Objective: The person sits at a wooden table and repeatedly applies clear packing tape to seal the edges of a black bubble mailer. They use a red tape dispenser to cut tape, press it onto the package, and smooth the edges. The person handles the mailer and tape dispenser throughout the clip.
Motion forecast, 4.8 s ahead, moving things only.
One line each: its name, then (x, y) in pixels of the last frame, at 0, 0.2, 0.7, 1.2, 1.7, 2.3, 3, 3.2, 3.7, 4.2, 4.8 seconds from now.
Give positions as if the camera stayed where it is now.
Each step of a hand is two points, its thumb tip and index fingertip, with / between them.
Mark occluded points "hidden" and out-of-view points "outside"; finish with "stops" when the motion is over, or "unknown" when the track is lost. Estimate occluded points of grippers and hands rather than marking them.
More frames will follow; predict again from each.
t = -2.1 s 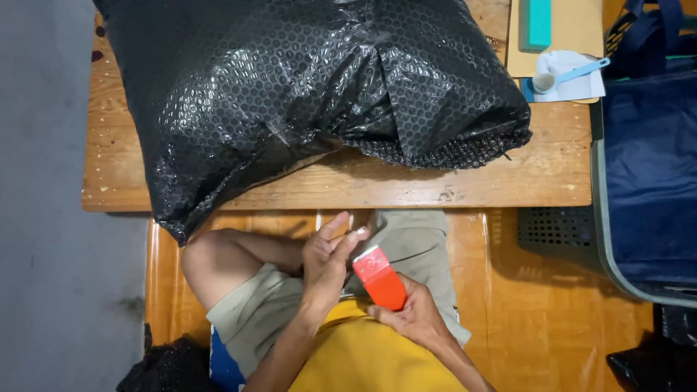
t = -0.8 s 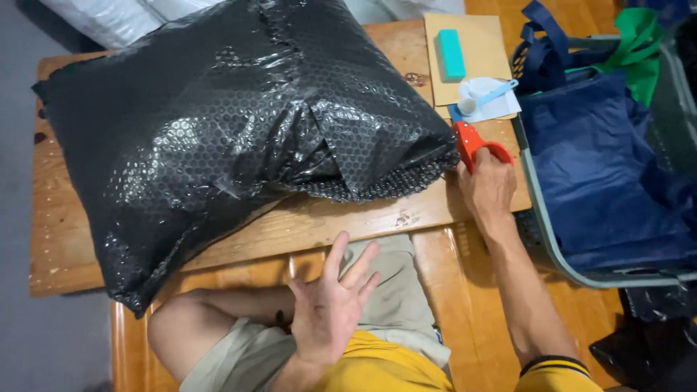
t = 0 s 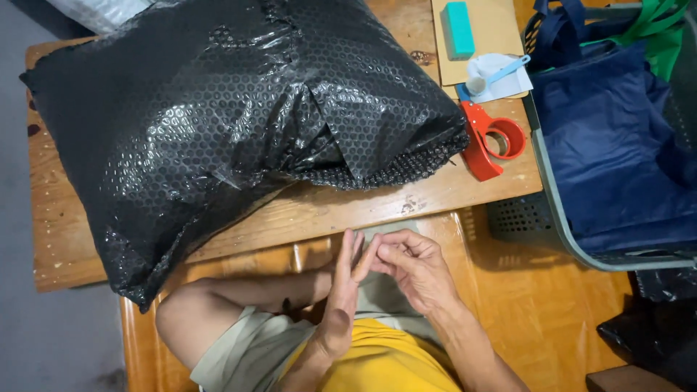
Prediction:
black bubble mailer package: (234, 114) (234, 114) (234, 114) (234, 114) (234, 114) (234, 114) (227, 110) (229, 112) (220, 110) stops
piece of clear tape: (375, 248) (379, 250) (393, 266) (431, 263) (471, 217) (470, 217) (470, 217) (470, 217) hidden hidden hidden
left hand: (336, 314)/(350, 233) (363, 322)/(350, 234) (394, 330)/(368, 239) (392, 290)/(360, 220) (270, 250)/(241, 230) (191, 248)/(179, 254) (285, 201)/(293, 221) (291, 202)/(301, 216) (311, 198)/(320, 198) (343, 209)/(345, 217) (352, 202)/(343, 216)
right hand: (381, 251)/(378, 241) (383, 254)/(383, 245) (395, 261)/(399, 255) (435, 253)/(439, 252) (476, 204)/(482, 211) (480, 206)/(502, 208) (312, 207)/(299, 205) (318, 200)/(302, 193) (319, 195)/(291, 191) (276, 186)/(317, 210) (300, 160)/(337, 203)

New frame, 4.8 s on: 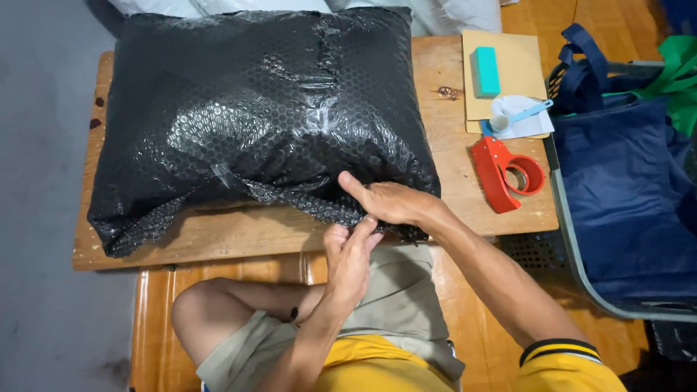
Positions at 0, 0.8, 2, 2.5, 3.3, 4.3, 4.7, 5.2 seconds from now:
black bubble mailer package: (265, 118) (264, 119) (259, 118) (258, 113) (259, 120) (246, 118) stops
piece of clear tape: hidden hidden hidden (493, 229) (481, 242) hidden hidden hidden
left hand: (374, 216)/(363, 229) (368, 216)/(365, 212) (352, 159)/(339, 159) (351, 157)/(341, 156) (350, 158)/(338, 154) (428, 206)/(417, 186) (430, 211)/(423, 195) (434, 200)/(424, 172)
right hand: (337, 171)/(361, 215) (310, 227)/(332, 194) (380, 172)/(385, 159) (500, 212)/(499, 211) (488, 246)/(486, 247) (353, 169)/(358, 161) (348, 157)/(348, 154) (349, 153)/(356, 75)

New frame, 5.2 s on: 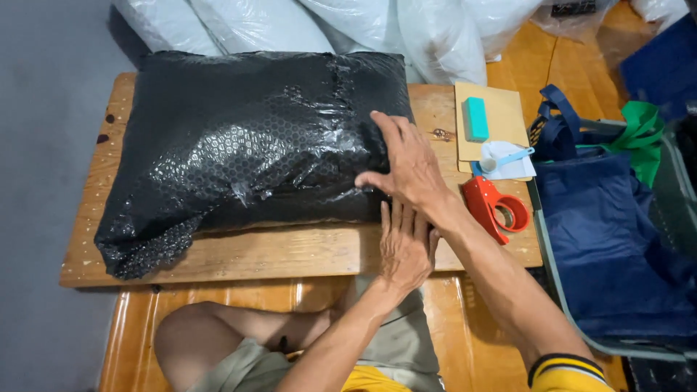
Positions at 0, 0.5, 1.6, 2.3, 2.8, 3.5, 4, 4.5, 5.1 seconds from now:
black bubble mailer package: (265, 147) (268, 145) (270, 148) (272, 146) (273, 142) (270, 145) (286, 148) (296, 145) (300, 145)
left hand: (435, 231)/(427, 204) (436, 228)/(424, 201) (434, 234)/(424, 205) (248, 206)/(242, 184) (255, 195)/(240, 184) (244, 196)/(233, 183) (421, 226)/(426, 214) (423, 226)/(423, 226) (431, 223)/(432, 223)
right hand: (359, 183)/(372, 114) (360, 182)/(370, 134) (359, 197)/(370, 136) (371, 194)/(373, 141) (372, 192)/(374, 142) (406, 190)/(416, 151) (436, 240)/(451, 232) (432, 237)/(446, 224) (433, 229)/(439, 230)

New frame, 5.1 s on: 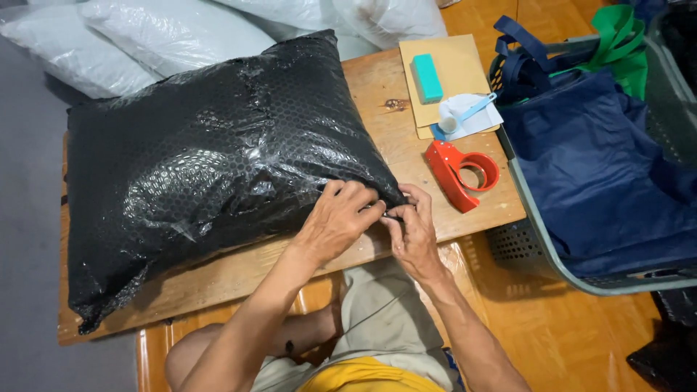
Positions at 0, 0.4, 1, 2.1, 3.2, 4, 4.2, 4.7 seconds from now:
red tape dispenser: (460, 174) (460, 174) (460, 174) (460, 174) (412, 310) (380, 318) (378, 320) (377, 327)
left hand: (376, 210)/(379, 209) (374, 199)/(376, 197) (364, 205)/(359, 188) (386, 212)/(385, 202) (342, 273)/(366, 253) (353, 283)/(342, 262) (350, 285)/(341, 263) (347, 286)/(338, 263)
right hand: (384, 214)/(391, 213) (388, 206)/(400, 201) (389, 207)/(397, 211) (390, 220)/(396, 220) (418, 324)/(412, 312) (371, 350)/(388, 336) (371, 346)/(385, 339) (370, 353)/(382, 345)

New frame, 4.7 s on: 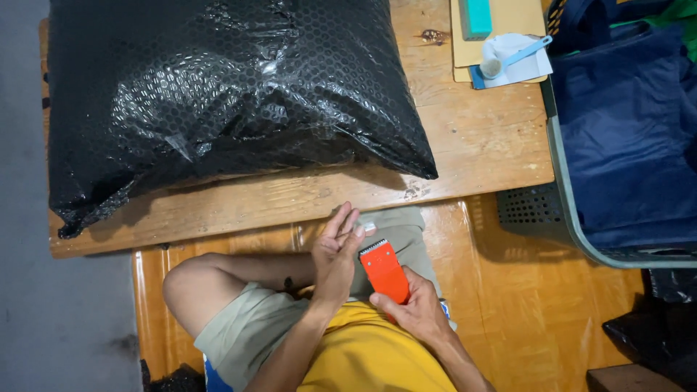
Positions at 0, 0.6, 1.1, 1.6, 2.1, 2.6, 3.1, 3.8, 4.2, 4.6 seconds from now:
red tape dispenser: (384, 273) (383, 278) (382, 275) (382, 273) (393, 279) (401, 280) (478, 202) (520, 140) stops
piece of clear tape: (366, 229) (368, 233) (370, 234) (367, 232) (371, 230) (376, 228) (383, 225) (410, 208) (401, 213) (395, 218)
left hand: (361, 230)/(351, 206) (362, 232)/(351, 206) (359, 235)/(368, 224) (359, 233)/(350, 207) (375, 258)/(394, 246) (382, 259)/(410, 255) (380, 263)/(379, 213) (343, 256)/(372, 190) (366, 279)/(368, 196) (381, 287)/(364, 201)
right hand: (374, 297)/(386, 291) (373, 298)/(387, 293) (369, 295)/(380, 289) (369, 293)/(380, 290) (377, 287)/(381, 285) (382, 289)/(388, 288) (453, 217)/(481, 218) (460, 190)/(453, 182) (407, 221)/(406, 213) (399, 221)/(403, 222)

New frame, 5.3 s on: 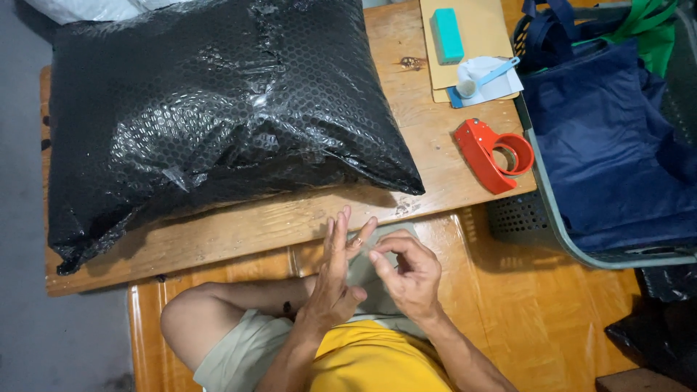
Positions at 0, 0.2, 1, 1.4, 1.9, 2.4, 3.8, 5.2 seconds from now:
piece of clear tape: (365, 246) (368, 253) (437, 205) (420, 196) (418, 178) (404, 160) (393, 171) (391, 166)
left hand: (361, 296)/(342, 215) (363, 298)/(346, 215) (388, 185)/(387, 178) (391, 172)/(385, 163) (391, 165)/(382, 166) (378, 169)/(382, 165) (380, 167)/(375, 167) (378, 167)/(374, 166)
right hand: (372, 252)/(376, 252) (374, 263)/(376, 259) (429, 202)/(469, 180) (408, 197)/(445, 169) (400, 189)/(468, 167) (396, 168)/(461, 145) (398, 176)/(437, 154) (388, 170)/(434, 158)

